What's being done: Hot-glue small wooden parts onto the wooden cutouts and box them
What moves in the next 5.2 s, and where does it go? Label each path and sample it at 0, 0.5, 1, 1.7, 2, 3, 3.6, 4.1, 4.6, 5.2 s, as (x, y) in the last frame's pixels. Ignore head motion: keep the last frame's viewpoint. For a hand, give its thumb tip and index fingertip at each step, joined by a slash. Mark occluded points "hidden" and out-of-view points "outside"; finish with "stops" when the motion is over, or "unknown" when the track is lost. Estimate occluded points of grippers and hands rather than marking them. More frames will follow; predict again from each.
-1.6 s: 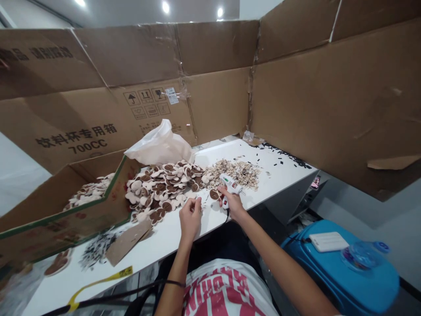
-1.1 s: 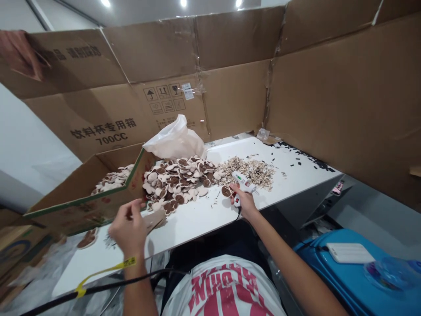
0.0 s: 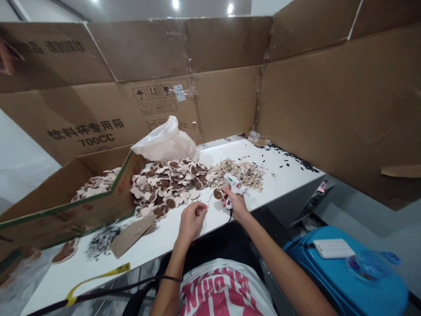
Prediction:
left hand: (205, 210)/(207, 209) (211, 197)/(208, 196) (215, 203)/(213, 203) (213, 203)/(215, 199) (215, 204)/(213, 201) (214, 203)/(212, 201) (214, 203)/(213, 201) (214, 202)/(212, 201) (214, 202)/(210, 201) (211, 201)/(213, 205)
right hand: (222, 186)/(225, 190) (222, 185)/(224, 190) (222, 186)/(224, 189) (222, 186)/(224, 190) (222, 186)/(224, 190) (219, 189)/(221, 192) stops

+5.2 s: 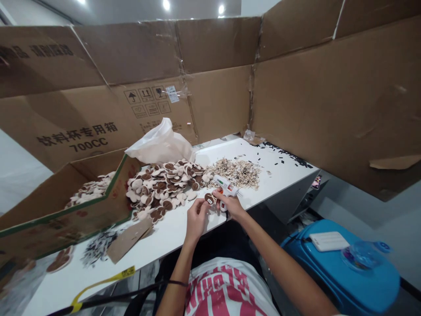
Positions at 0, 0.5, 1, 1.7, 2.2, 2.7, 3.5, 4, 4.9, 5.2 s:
brown and cream wooden cutout: (210, 199) (209, 200) (209, 200) (209, 200) (208, 202) (208, 199) (207, 202) (208, 201) (207, 205) (153, 196)
left hand: (207, 201)/(209, 205) (210, 201)/(209, 212) (211, 202)/(209, 213) (209, 202)/(208, 212) (209, 202)/(206, 212) (208, 201)/(208, 210) (207, 200)/(207, 212) (204, 199)/(207, 212) (208, 204)/(208, 214) (157, 203)/(154, 201)

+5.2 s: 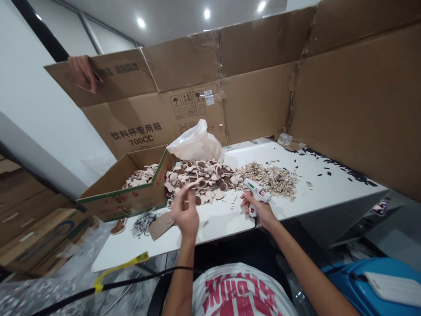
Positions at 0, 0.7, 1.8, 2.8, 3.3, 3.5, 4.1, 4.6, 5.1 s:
white hot glue gun: (257, 191) (259, 192) (250, 195) (244, 199) (244, 198) (244, 198) (244, 198) (246, 196) (255, 190)
brown and cream wooden cutout: hidden (188, 201) (221, 198) (221, 197) (222, 196) (222, 196) (220, 194) (220, 195) (238, 202)
left hand: (194, 193)/(191, 191) (190, 197)/(187, 194) (223, 197)/(218, 194) (222, 198)/(219, 194) (222, 197)/(218, 194) (222, 197)/(218, 194) (222, 197)/(217, 192) (220, 195)/(216, 193) (238, 205)/(234, 200)
right hand: (245, 193)/(243, 199) (246, 192)/(244, 196) (240, 198)/(239, 206) (240, 208)/(243, 216) (241, 208)/(243, 217) (241, 208)/(243, 216) (241, 206)/(242, 214) (239, 201)/(240, 209) (243, 194)/(244, 199)

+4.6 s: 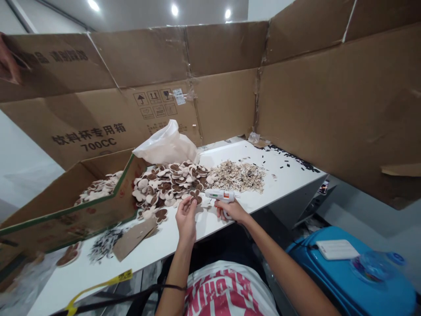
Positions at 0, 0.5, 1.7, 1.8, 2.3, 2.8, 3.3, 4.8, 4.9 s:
white hot glue gun: (222, 197) (229, 190) (242, 185) (242, 184) (239, 184) (225, 191) (231, 188) stops
brown and cream wooden cutout: (196, 199) (214, 204) (225, 189) (226, 189) (223, 191) (213, 208) stops
tiny wooden part: hidden hidden hidden hidden (215, 183) (196, 182) (208, 188) (217, 193) (216, 193)
left hand: (196, 200)/(191, 197) (214, 207)/(210, 203) (213, 191)/(216, 190) (212, 191)/(215, 190) (217, 186)/(218, 186) (197, 183)/(196, 184) (211, 188)/(209, 188) (217, 195)/(214, 191) (218, 196)/(214, 191)
right hand: (214, 203)/(216, 211) (218, 195)/(219, 200) (231, 185)/(233, 192) (231, 185)/(234, 191) (228, 186)/(231, 192) (214, 197)/(216, 199) (218, 195)/(218, 195) stops

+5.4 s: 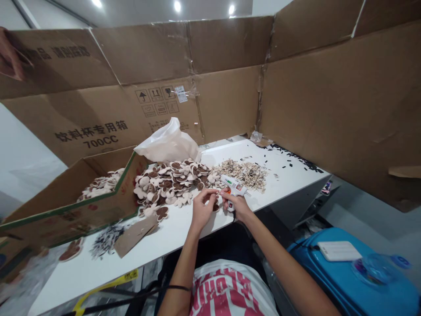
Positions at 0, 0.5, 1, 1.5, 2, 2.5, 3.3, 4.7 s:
tiny wooden part: (218, 191) (218, 193) (209, 193) (213, 199) (215, 200) hidden hidden hidden
left hand: (217, 194)/(219, 193) (219, 195)/(219, 195) (210, 195)/(210, 194) (214, 199)/(214, 201) (213, 200)/(215, 202) (212, 200)/(214, 203) (212, 201)/(214, 202) (216, 207)/(211, 198)

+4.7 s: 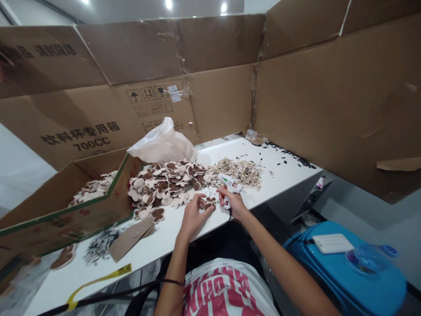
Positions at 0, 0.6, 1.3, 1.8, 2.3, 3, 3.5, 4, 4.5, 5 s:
white hot glue gun: (230, 184) (228, 185) (227, 186) (223, 188) (225, 188) (222, 189) (218, 195) stops
brown and cream wooden cutout: (209, 205) (213, 201) (213, 204) (209, 202) (211, 202) (195, 196) stops
left hand: (213, 207)/(207, 198) (215, 203)/(210, 199) (214, 200)/(215, 202) (209, 195)/(209, 197) (211, 197)/(211, 198) (192, 193)/(194, 195) (187, 194)/(187, 195) (191, 194)/(191, 195) stops
right hand: (219, 188)/(219, 192) (216, 191)/(217, 193) (214, 193)/(216, 196) (210, 200)/(211, 198) (212, 194)/(213, 197) (213, 195)/(214, 201) (211, 202)/(214, 213) (213, 206)/(216, 217) stops

